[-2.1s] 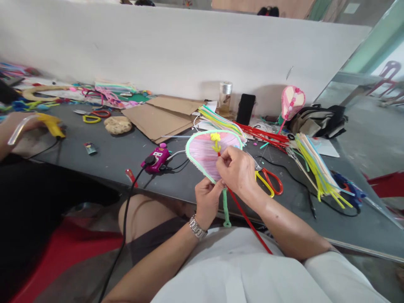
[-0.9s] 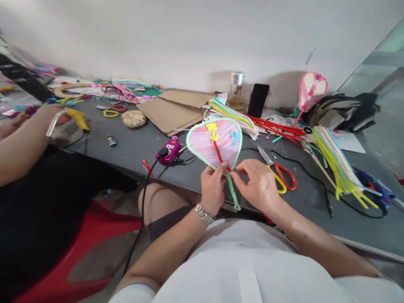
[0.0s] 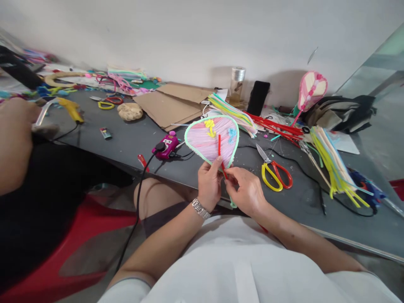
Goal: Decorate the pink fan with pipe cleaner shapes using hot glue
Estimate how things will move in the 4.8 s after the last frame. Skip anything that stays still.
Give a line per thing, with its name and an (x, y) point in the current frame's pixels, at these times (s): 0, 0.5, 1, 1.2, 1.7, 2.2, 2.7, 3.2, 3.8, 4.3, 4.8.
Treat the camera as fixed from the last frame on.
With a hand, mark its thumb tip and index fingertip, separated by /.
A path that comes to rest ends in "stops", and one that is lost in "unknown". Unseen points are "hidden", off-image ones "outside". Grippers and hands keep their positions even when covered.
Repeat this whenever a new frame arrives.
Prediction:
pink fan with green rim and handle: (212, 143) (215, 145) (223, 147) (224, 149) (225, 150) (224, 150) (225, 150) (225, 150) (226, 150) (225, 151) (218, 147)
red pipe cleaner: (225, 175) (227, 175) (239, 195) (239, 195) (240, 196) (240, 196) (240, 197) (240, 197) (242, 197) (243, 196) (246, 199)
left hand: (225, 157)/(222, 158) (228, 161)/(224, 162) (236, 167)/(234, 168) (236, 168)/(235, 170) (237, 169)/(236, 169) (237, 169)/(237, 170) (238, 170)/(236, 171) (241, 172)/(239, 171) (241, 174)/(239, 172) (242, 174)/(239, 172) (233, 169)/(229, 169)
right hand: (230, 180)/(224, 175) (232, 176)/(226, 176) (237, 145)/(233, 145) (237, 147)/(233, 146) (241, 149)/(235, 147) (239, 151)/(232, 144) (239, 150)/(235, 151) (239, 144)/(235, 148) (240, 142)/(236, 147) (240, 141)/(237, 147) (226, 160)/(227, 161)

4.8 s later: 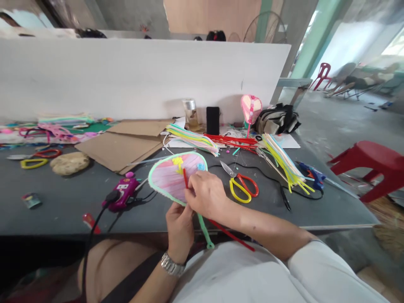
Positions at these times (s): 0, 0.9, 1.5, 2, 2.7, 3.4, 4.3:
pink fan with green rim and handle: (177, 178) (205, 179) stops
red pipe cleaner: (216, 225) (242, 174) (238, 174) (224, 175) (225, 210) (229, 213) (224, 227)
translucent glue stick: (151, 161) (151, 161) (165, 136) (231, 172) (233, 214) (235, 219) (229, 236)
left hand: (195, 198)/(193, 198) (171, 166)/(172, 169) (173, 147)/(175, 147) (230, 182)/(225, 184) (234, 217)/(227, 227) (240, 224)/(232, 229) (231, 236)/(227, 240)
right hand: (187, 190)/(189, 190) (241, 150)/(245, 151) (235, 151)/(236, 153) (230, 179)/(231, 184) (230, 222)/(233, 225) (237, 229)/(237, 229) (236, 245)/(237, 245)

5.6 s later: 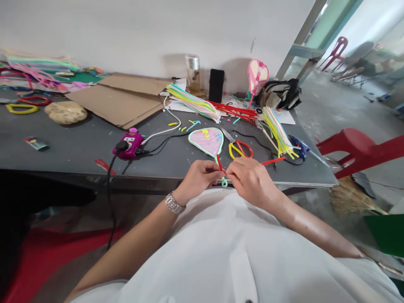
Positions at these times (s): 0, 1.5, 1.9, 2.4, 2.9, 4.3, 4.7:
red pipe cleaner: (225, 173) (218, 173) (212, 171) (214, 170) (215, 177) (211, 182) (208, 175)
translucent glue stick: hidden (229, 180) (224, 174) (218, 167) (191, 185) (188, 188) (177, 186)
left hand: (226, 174)/(220, 179) (221, 183)/(215, 186) (213, 172)/(210, 174) (213, 169)/(212, 175) (216, 183)/(213, 187) (209, 184)/(206, 189) (204, 175)/(204, 179)
right hand: (231, 172)/(230, 179) (223, 163)/(224, 170) (218, 169)/(221, 179) (222, 177)/(222, 182) (220, 171)/(221, 176) (217, 172)/(217, 178) (219, 173)/(218, 183)

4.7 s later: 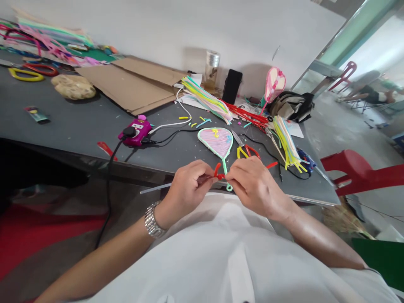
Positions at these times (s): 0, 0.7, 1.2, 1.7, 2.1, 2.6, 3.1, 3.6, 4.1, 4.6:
red pipe cleaner: (220, 177) (221, 173) (233, 188) (224, 183) (224, 173) (228, 171) (229, 176) (228, 178) (228, 179) (227, 176)
translucent glue stick: (186, 183) (207, 177) (216, 189) (188, 185) (208, 175) (215, 174) (220, 182) stops
left hand: (216, 176)/(215, 180) (221, 173)/(214, 181) (230, 189)/(225, 193) (220, 182)/(217, 187) (221, 173)/(216, 178) (227, 172)/(220, 179) (225, 174)/(224, 182) (225, 175)/(225, 185) (227, 176)/(219, 172) (228, 181)/(229, 179)
right hand: (233, 177)/(229, 187) (236, 184)/(223, 178) (234, 187)/(234, 188) (236, 177)/(234, 186) (238, 182)/(228, 183) (238, 183)/(230, 176) (235, 179)/(237, 179) (232, 181)/(235, 180) (233, 183)/(235, 182) (233, 177)/(233, 178)

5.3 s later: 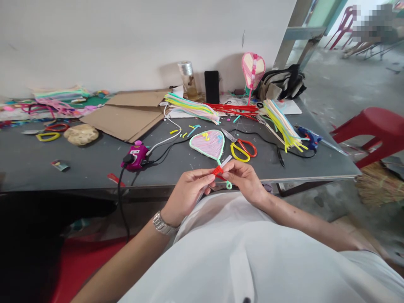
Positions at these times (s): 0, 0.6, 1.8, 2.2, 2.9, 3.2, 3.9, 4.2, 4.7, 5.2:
red pipe cleaner: (218, 172) (219, 174) (224, 173) (233, 186) (228, 180) (227, 176) (223, 178) (225, 179) (221, 175) (222, 175)
translucent glue stick: (213, 177) (212, 180) (204, 190) (205, 193) (206, 194) (207, 195) (205, 199) (206, 199) (202, 201) (205, 198)
left hand: (218, 176)/(221, 173) (220, 176)/(219, 178) (226, 165)/(224, 169) (228, 167)/(224, 172) (229, 170)/(222, 173) (228, 169)/(222, 174) (225, 171)/(219, 176) (225, 170)/(219, 176) stops
right hand: (222, 174)/(224, 175) (221, 175)/(225, 177) (225, 176)/(228, 172) (226, 171)/(226, 175) (230, 173)/(224, 176) (230, 175)/(225, 181) (228, 178)/(225, 183) (229, 178)/(224, 181) (229, 175)/(223, 179) (226, 176)/(222, 180)

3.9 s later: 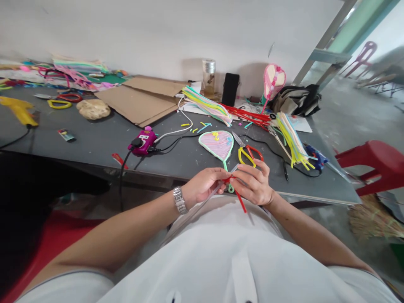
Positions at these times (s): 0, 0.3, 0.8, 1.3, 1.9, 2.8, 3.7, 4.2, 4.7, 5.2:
red pipe cleaner: (230, 180) (231, 182) (228, 177) (229, 177) (233, 174) (237, 166) (239, 180) (235, 186) (230, 183) (230, 171)
translucent glue stick: (210, 198) (210, 198) (205, 199) (209, 197) (217, 186) (221, 179) (213, 167) (228, 170) (246, 111) (231, 147)
left hand: (235, 174)/(226, 178) (234, 173)/(226, 177) (233, 170)/(224, 174) (233, 171)/(225, 174) (236, 165)/(229, 170) (237, 163)/(231, 169) (236, 182)/(241, 179) (237, 180)/(229, 190) (230, 186)/(230, 186) (229, 174)/(228, 174)
right hand: (234, 181)/(231, 186) (236, 181)/(230, 184) (236, 178)/(230, 181) (233, 178)/(229, 182) (235, 171)/(232, 173) (235, 170)/(234, 172) (238, 183)/(234, 181) (235, 187)/(234, 190) (229, 183)/(232, 184) (226, 175)/(228, 176)

